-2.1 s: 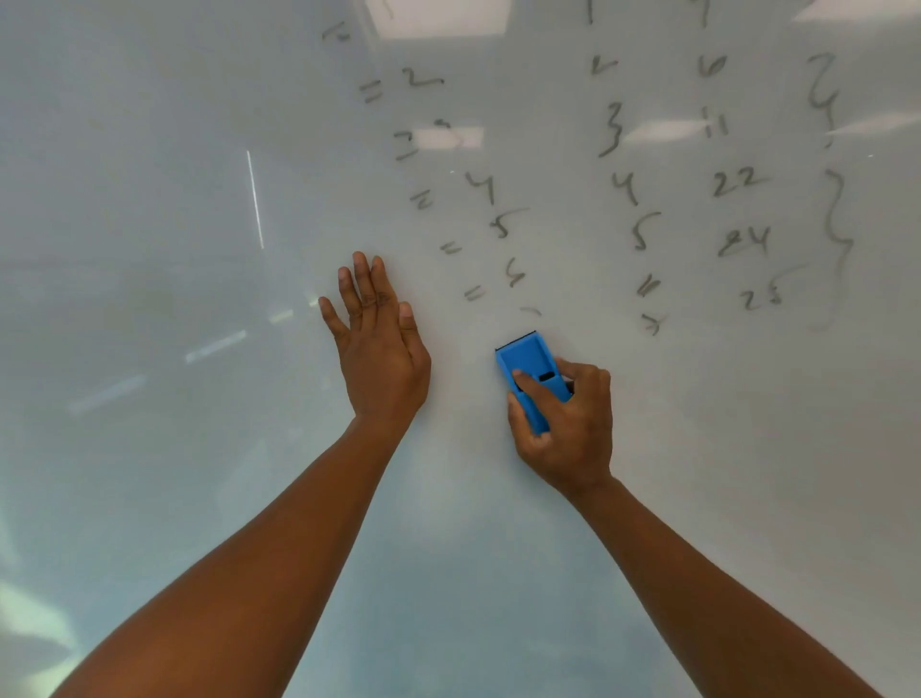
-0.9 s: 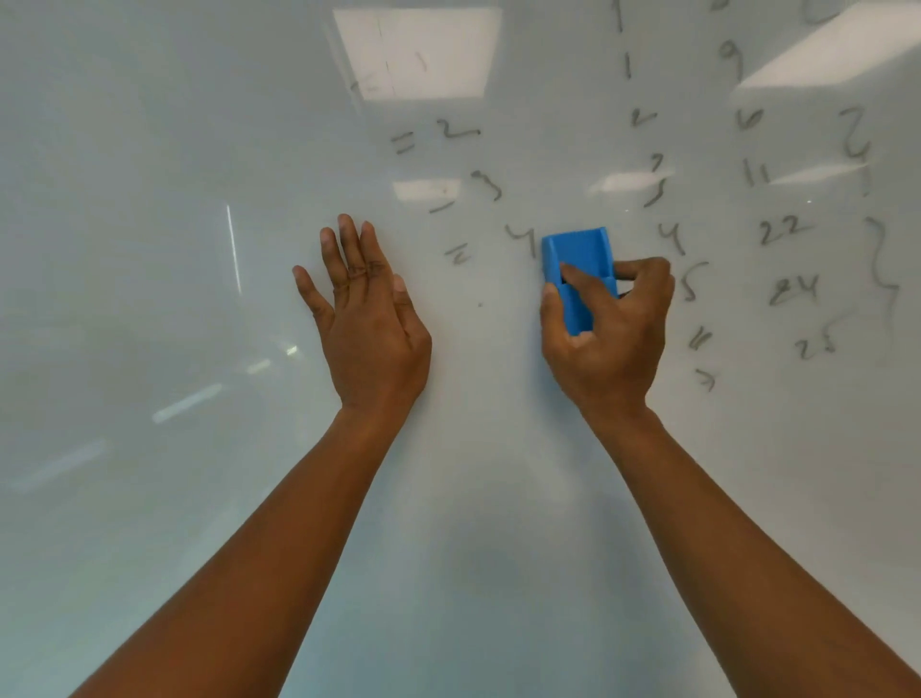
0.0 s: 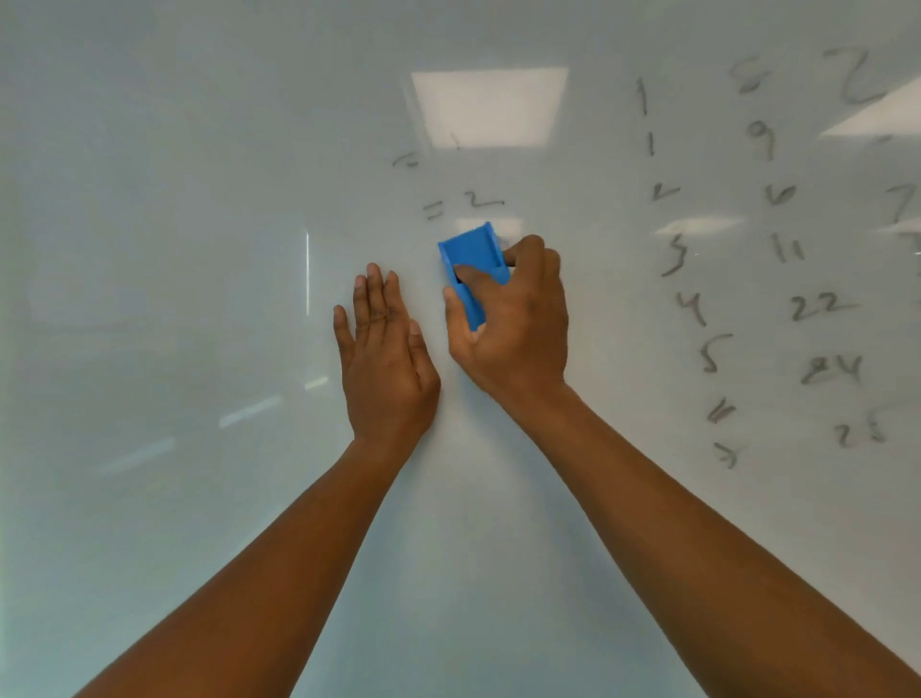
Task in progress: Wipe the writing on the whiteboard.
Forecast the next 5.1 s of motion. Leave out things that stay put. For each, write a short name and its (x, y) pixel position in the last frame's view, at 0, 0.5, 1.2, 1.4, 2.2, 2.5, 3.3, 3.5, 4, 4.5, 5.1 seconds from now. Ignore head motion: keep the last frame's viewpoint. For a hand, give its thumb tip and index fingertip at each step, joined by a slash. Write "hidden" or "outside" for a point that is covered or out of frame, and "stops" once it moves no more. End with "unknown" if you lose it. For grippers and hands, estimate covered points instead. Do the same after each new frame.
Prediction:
blue whiteboard eraser: (482, 275) (487, 224) (449, 167) (414, 231) (424, 223) (502, 182) (618, 161) (600, 200) (628, 126) (612, 127) (642, 181)
left hand: (403, 324)/(378, 273) (404, 326)/(379, 275) (397, 285)/(371, 233) (411, 287)/(373, 237) (393, 296)/(369, 244) (388, 305)/(365, 253) (514, 275)/(493, 221) (550, 252)/(526, 199) stops
right hand: (453, 293)/(469, 271) (458, 236)/(477, 218) (423, 181)/(440, 174) (387, 245)/(403, 235) (401, 243)/(414, 227) (470, 188)/(494, 174) (590, 179)/(609, 142) (579, 228)/(587, 191) (604, 145)/(616, 111) (589, 150)/(595, 121) (618, 200)/(627, 169)

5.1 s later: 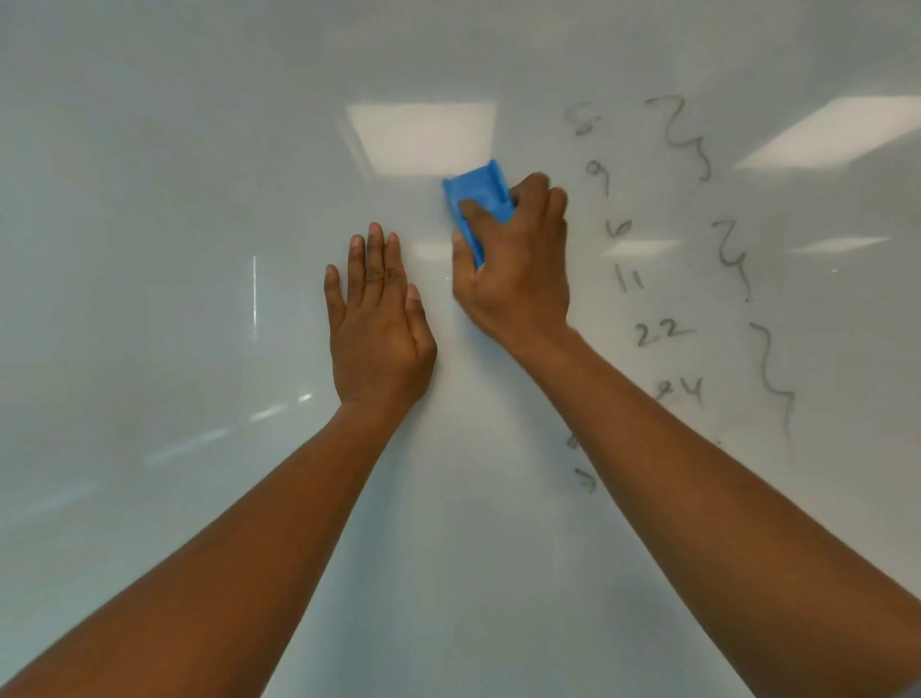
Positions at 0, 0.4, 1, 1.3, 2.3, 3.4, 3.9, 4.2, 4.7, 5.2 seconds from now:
blue whiteboard eraser: (485, 214) (565, 268) (538, 300) (537, 291) (655, 389) (709, 445) (690, 455) (808, 398) (766, 478) (671, 415)
left hand: (403, 288)/(380, 235) (397, 287)/(378, 232) (399, 287)/(377, 232) (402, 289)/(375, 236) (465, 325)/(438, 274) (515, 315)/(489, 264) (559, 326)/(532, 274) stops
right hand: (461, 233)/(473, 203) (534, 286)/(545, 256) (510, 312)/(521, 284) (509, 302)/(523, 274) (619, 394)/(635, 366) (674, 448)/(689, 421) (656, 467)/(666, 431) (775, 396)/(792, 380) (734, 480)/(742, 453) (642, 430)/(649, 398)

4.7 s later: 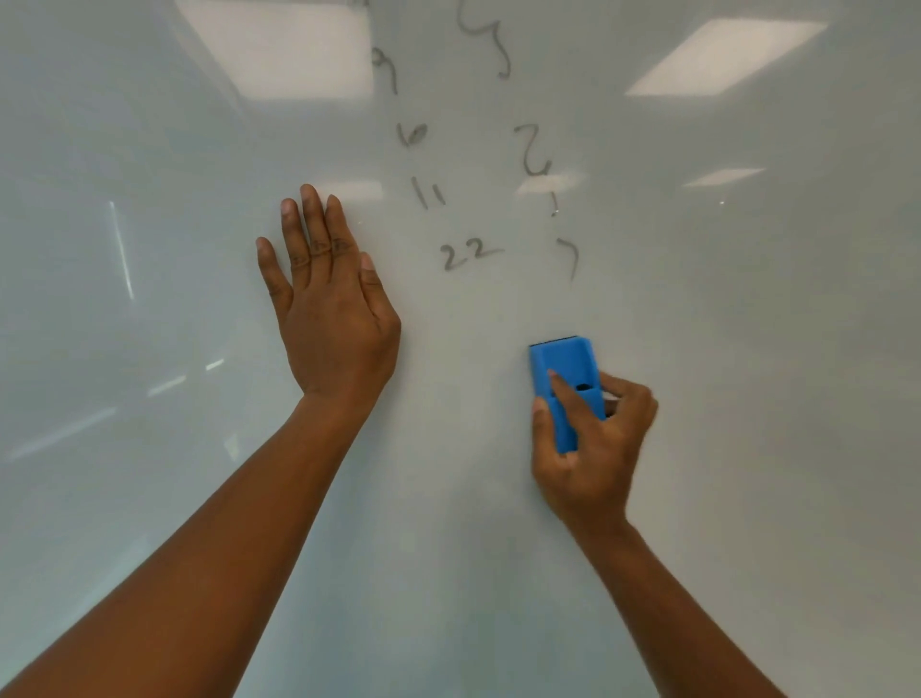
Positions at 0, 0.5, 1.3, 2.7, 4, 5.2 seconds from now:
blue whiteboard eraser: (570, 394) (477, 342) (476, 256) (439, 190) (381, 64) outside
left hand: (350, 258)/(314, 197) (353, 258)/(315, 198) (350, 260)/(315, 200) (326, 172)/(288, 101) (323, 176)/(289, 106) (321, 183)/(291, 117)
right hand: (541, 400)/(552, 373) (449, 360)/(456, 326) (447, 276)/(459, 244) (411, 216)/(422, 184) (351, 82)/(364, 55) outside

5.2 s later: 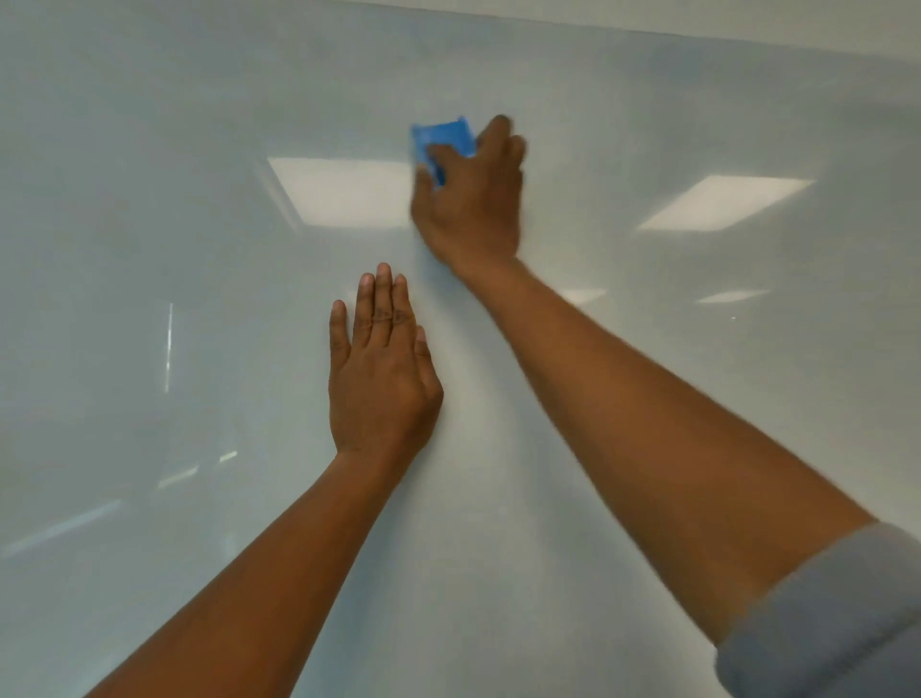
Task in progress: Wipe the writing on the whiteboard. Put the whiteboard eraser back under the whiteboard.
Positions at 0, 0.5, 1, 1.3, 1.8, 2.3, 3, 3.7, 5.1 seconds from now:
blue whiteboard eraser: (449, 158) (552, 223) (345, 269) (529, 252) (379, 247) (145, 404) outside (247, 366) (249, 478)
left hand: (407, 330)/(387, 276) (399, 344)/(380, 286) (374, 401)/(356, 352) (355, 413)/(339, 355) (226, 422)/(210, 361) (17, 457)/(2, 390) outside outside (44, 491)/(8, 433)
right hand: (427, 164)/(434, 155) (529, 225)/(542, 214) (331, 291)/(332, 270) (504, 259)/(517, 242) (349, 259)/(367, 237) (110, 433)/(136, 396) outside (210, 372)/(242, 348) (217, 495)/(233, 462)

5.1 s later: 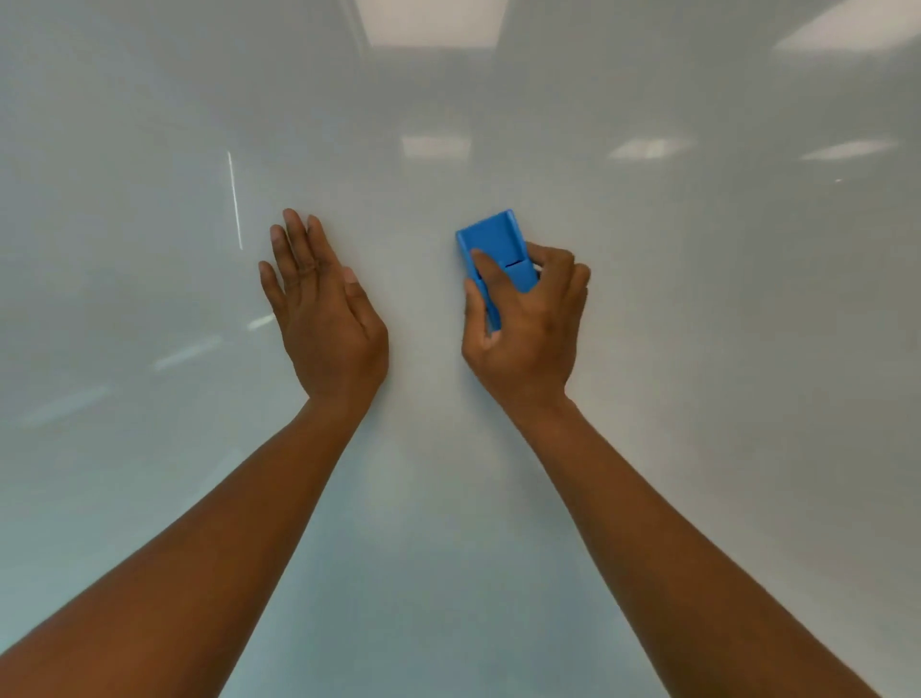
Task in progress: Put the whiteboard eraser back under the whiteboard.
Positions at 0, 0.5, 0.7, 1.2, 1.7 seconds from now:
blue whiteboard eraser: (502, 271) (462, 490) (462, 590) outside outside
left hand: (332, 273)/(296, 220) (388, 496)/(409, 442) (409, 617)/(425, 548) outside/(430, 696) outside
right hand: (477, 283)/(485, 256) (443, 516)/(434, 490) (449, 622)/(443, 587) outside outside

